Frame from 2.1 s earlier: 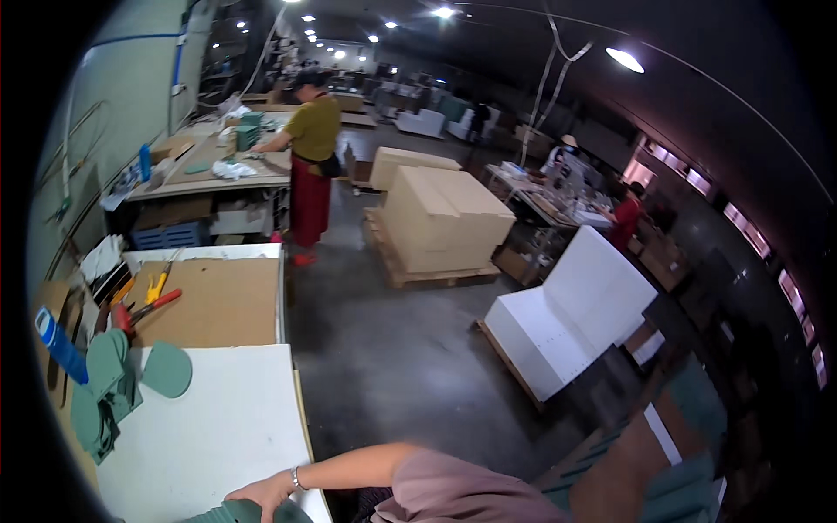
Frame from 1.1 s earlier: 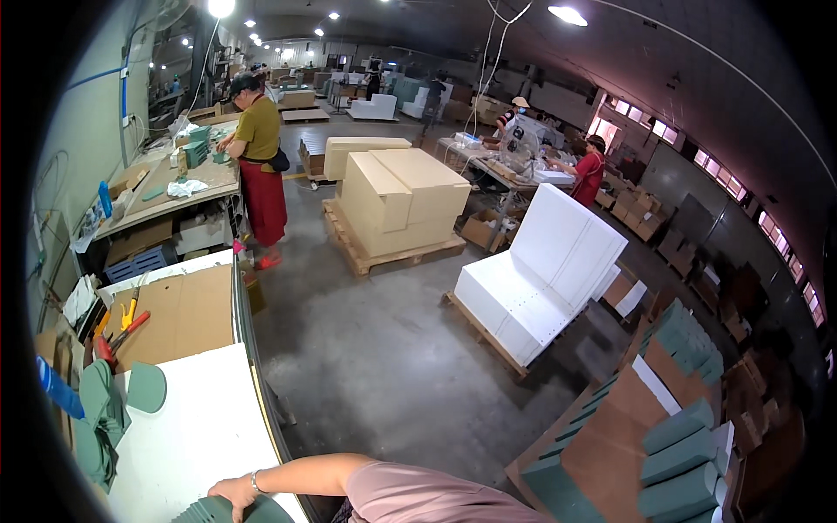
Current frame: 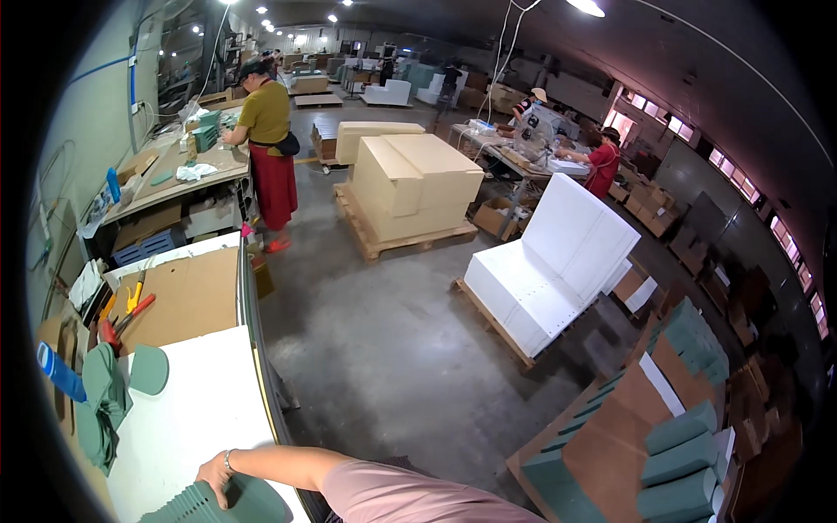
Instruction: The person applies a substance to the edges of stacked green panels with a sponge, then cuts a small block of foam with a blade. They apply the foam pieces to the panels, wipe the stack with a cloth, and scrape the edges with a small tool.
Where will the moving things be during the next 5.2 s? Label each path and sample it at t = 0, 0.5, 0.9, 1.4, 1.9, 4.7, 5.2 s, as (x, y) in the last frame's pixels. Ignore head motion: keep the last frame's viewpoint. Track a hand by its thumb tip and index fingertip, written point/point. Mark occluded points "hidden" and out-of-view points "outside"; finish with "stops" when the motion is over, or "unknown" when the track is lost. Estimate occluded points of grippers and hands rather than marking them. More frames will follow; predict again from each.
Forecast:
long stack of green panels: (203, 506) (205, 508) outside outside outside outside (182, 515)
left hand: (247, 504)/(240, 496) (255, 513)/(247, 506) outside (289, 516)/outside outside unknown
right hand: (233, 509)/(206, 499) (231, 509)/(209, 504) (242, 513)/(209, 496) (263, 493)/(237, 480) (254, 483)/(223, 462) (252, 508)/(227, 490) (259, 470)/(232, 458)

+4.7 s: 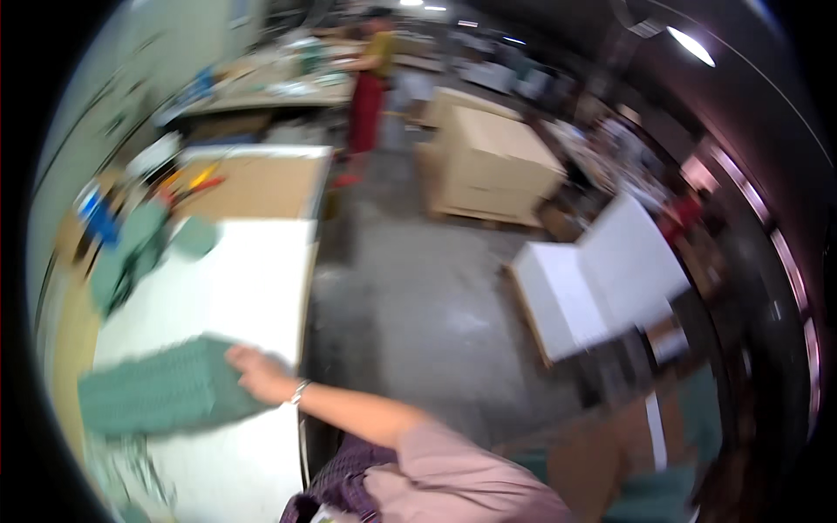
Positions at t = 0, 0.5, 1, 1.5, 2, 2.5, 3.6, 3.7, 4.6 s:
long stack of green panels: (170, 388) (168, 365) (164, 356) (167, 361) (171, 386) (174, 386) (178, 390) (178, 390) hidden
small green-coated scraper blade: hidden outside outside outside outside (172, 436) (180, 387) stops
right hand: (247, 380)/(232, 354) (275, 345)/(255, 323) (272, 341)/(254, 319) (271, 343)/(253, 322) (266, 365)/(247, 337) (247, 363)/(226, 333) (244, 374)/(219, 347) (244, 374)/(219, 347) unknown

